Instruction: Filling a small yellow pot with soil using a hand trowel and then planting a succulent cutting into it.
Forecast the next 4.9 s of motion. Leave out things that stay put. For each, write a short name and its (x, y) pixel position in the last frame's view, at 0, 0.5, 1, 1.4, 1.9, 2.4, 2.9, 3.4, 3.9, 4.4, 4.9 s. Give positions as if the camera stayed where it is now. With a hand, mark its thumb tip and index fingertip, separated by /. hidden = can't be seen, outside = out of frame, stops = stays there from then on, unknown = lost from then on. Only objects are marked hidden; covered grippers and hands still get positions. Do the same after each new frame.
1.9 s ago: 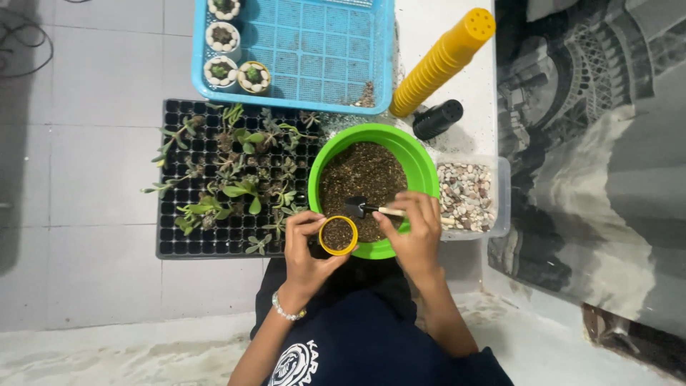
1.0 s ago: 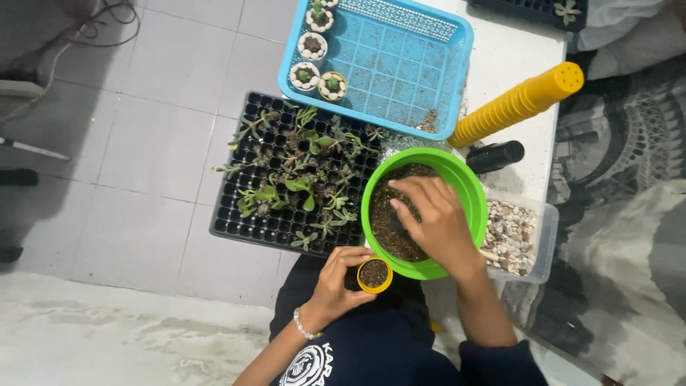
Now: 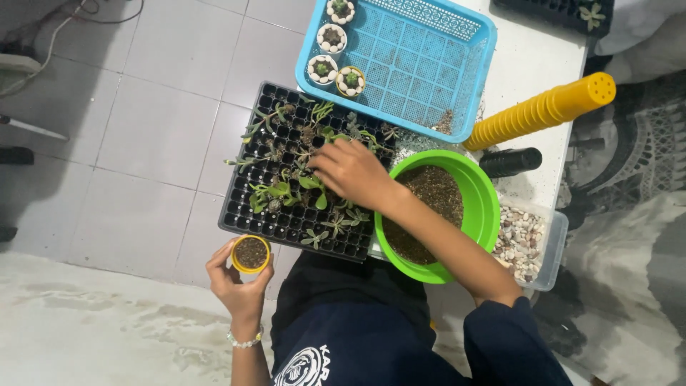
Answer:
small yellow pot: (251, 254) (239, 254) (238, 255) (239, 255) (307, 242) (361, 252) (371, 258) (375, 262) (377, 262) stops
small round gray-green succulent cutting: (274, 205) hidden hidden hidden (331, 231) (369, 250) (377, 258) (381, 264) stops
left hand: (272, 259)/(232, 246) (260, 259)/(220, 248) (261, 258)/(219, 248) (262, 258)/(221, 248) (323, 251)/(291, 225) (375, 259)/(354, 229) (384, 274)/(378, 251) (388, 279)/(378, 248) (391, 275)/(379, 249) (391, 280)/(380, 255) (390, 284)/(386, 260)
right hand: (317, 168)/(313, 160) (276, 200)/(278, 183) (281, 204)/(273, 194) (275, 203)/(274, 197) (336, 236)/(336, 228) (376, 250)/(374, 245) (385, 257)/(382, 257) (389, 265)/(387, 262) (385, 268)/(389, 251) (384, 267)/(390, 250) (394, 287)/(390, 259)

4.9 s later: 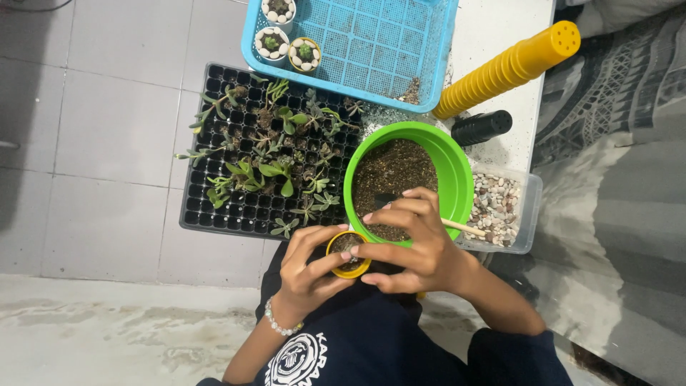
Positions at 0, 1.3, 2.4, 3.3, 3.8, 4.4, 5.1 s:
small yellow pot: (348, 255) (351, 257) (354, 261) (357, 262) (358, 260) (360, 261) (363, 263)
small round gray-green succulent cutting: (352, 253) (356, 255) (359, 261) (363, 261) stops
left hand: (360, 275)/(353, 251) (362, 277)/(352, 253) (364, 278)/(351, 259) (366, 281)/(353, 258) (367, 278)/(355, 253) (367, 277)/(360, 257) (371, 282)/(369, 262)
right hand: (362, 280)/(357, 250) (359, 269)/(359, 239) (380, 276)/(367, 246) (379, 275)/(357, 242) (361, 269)/(360, 246) (365, 266)/(361, 246) (382, 274)/(377, 249)

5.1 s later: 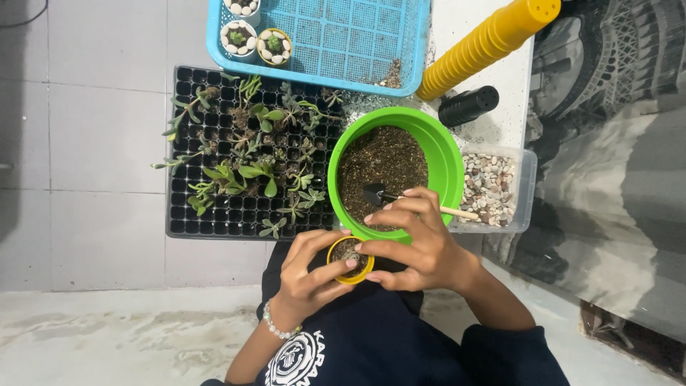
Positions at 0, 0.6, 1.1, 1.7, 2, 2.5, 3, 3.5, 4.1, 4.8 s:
small yellow pot: (350, 261) (343, 255) (321, 242) (342, 250) (351, 254) (355, 258) (336, 247) (350, 241) (367, 238) (381, 233)
wooden-handled hand trowel: (421, 205) (421, 205) (411, 208) (407, 219) (420, 214) (408, 216) (425, 218) (458, 245) (449, 260) (456, 268)
small round gray-green succulent cutting: (352, 258) (343, 254) (320, 241) (342, 248) (352, 253) (356, 257) (336, 246) (350, 239) (368, 235) (381, 231)
left hand: (361, 278)/(354, 259) (355, 271)/(345, 252) (335, 253)/(322, 239) (353, 263)/(345, 248) (360, 271)/(355, 254) (364, 277)/(359, 258) (348, 262)/(338, 246) (361, 258)/(354, 238) (376, 257)/(371, 235) (388, 252)/(384, 231)
right hand: (368, 271)/(361, 246) (520, 250)/(511, 246) (453, 220)/(454, 211) (436, 238)/(435, 231) (448, 233)/(446, 228) (438, 230)/(434, 224) (464, 235)/(459, 227) (521, 270)/(513, 265) (518, 293)/(509, 285) (520, 315)/(516, 304)

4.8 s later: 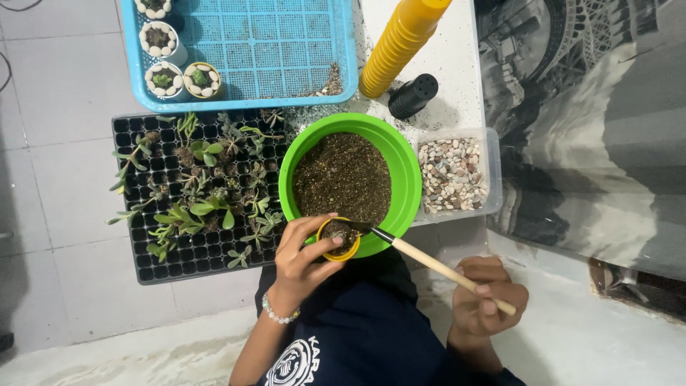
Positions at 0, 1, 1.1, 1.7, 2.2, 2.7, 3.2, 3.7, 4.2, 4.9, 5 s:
small yellow pot: (339, 239) (342, 241) (343, 242) (347, 253) (346, 254) (293, 240) (278, 240) (292, 236) (319, 231) (334, 239) (333, 239)
wooden-handled hand trowel: (424, 259) (441, 230) (435, 230) (420, 222) (420, 228) (417, 210) (386, 202) (412, 203) (434, 235) stops
small round gray-green succulent cutting: (339, 237) (343, 239) (344, 240) (348, 251) (347, 251) (293, 237) (278, 238) (292, 234) (321, 228) (334, 236) (333, 237)
left hand: (351, 257)/(339, 237) (353, 251)/(348, 240) (355, 252)/(349, 242) (355, 268)/(352, 253) (355, 267)/(351, 253) (306, 248)/(294, 237) (299, 246)/(278, 238) (309, 243)/(291, 234) (333, 239)/(320, 228) (345, 253)/(338, 237) (345, 253)/(337, 237)
right hand: (487, 300)/(485, 288) (516, 272)/(498, 262) (507, 269)/(488, 260) (489, 232)/(474, 231) (491, 237)/(478, 238) (469, 229)/(460, 224) (413, 212)/(405, 212) (461, 207)/(453, 207) (506, 234)/(489, 235) (498, 219)/(481, 225) (500, 216)/(483, 222)

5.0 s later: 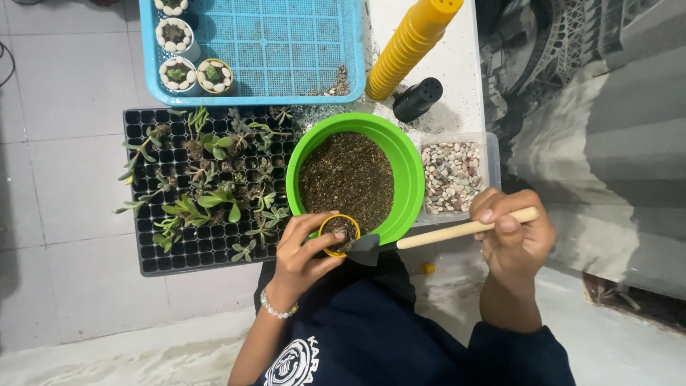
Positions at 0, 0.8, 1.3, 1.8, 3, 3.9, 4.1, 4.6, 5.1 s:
small yellow pot: (340, 235) (341, 240) (320, 238) (306, 238) (301, 236) (340, 267) (349, 272) (354, 276) (360, 275)
wooden-handled hand trowel: (439, 235) (431, 223) (436, 168) (383, 162) (388, 168) (429, 191) (435, 214) (438, 232) (454, 244)
small round gray-green succulent cutting: (340, 233) (342, 238) (321, 235) (305, 236) (301, 234) (341, 266) (350, 272) (355, 276) (362, 275)
left hand: (351, 248)/(344, 232) (353, 254)/(346, 238) (331, 248)/(322, 235) (319, 247)/(308, 236) (318, 247)/(303, 234) (345, 287)/(342, 268) (351, 294)/(352, 275) (354, 299)/(357, 278) (361, 296)/(366, 277)
right hand: (504, 212)/(487, 219) (503, 187)/(485, 198) (506, 157)/(490, 160) (415, 163)/(407, 162) (417, 185)/(410, 181) (492, 184)/(484, 184) (503, 196)/(493, 198) (511, 214)/(502, 214) (540, 243)/(527, 240)

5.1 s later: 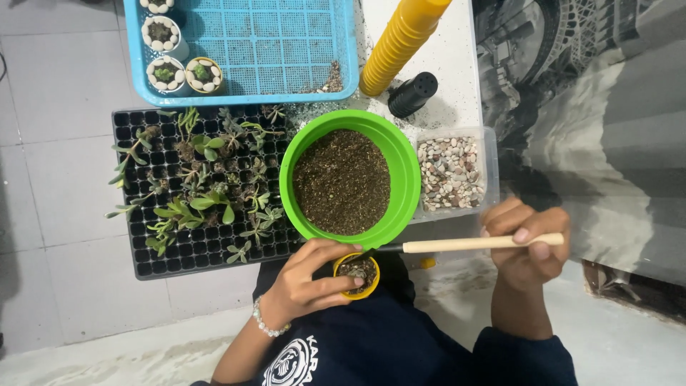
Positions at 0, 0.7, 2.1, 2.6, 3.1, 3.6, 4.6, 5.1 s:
small yellow pot: (356, 276) (355, 274) (333, 270) (343, 276) (347, 280) (349, 280) (346, 280) (319, 267)
wooden-handled hand trowel: (450, 244) (448, 237) (409, 173) (430, 224) (434, 236) (446, 248) (444, 187) (369, 167)
small round gray-green succulent cutting: (358, 276) (356, 274) (333, 269) (345, 276) (348, 280) (350, 281) (347, 280) (319, 266)
left hand: (357, 297)/(362, 278) (357, 295)/(359, 276) (338, 292)/(335, 272) (347, 297)/(348, 278) (351, 303)/(353, 282) (351, 302)/(356, 284) (349, 303)/(352, 282) (331, 280)/(319, 267)
right hand: (538, 243)/(525, 240) (537, 243)/(520, 240) (460, 168)/(452, 167) (503, 204)/(493, 205) (510, 218)/(499, 217) (529, 245)/(517, 242) (513, 191)/(512, 186) (398, 171)/(395, 168)

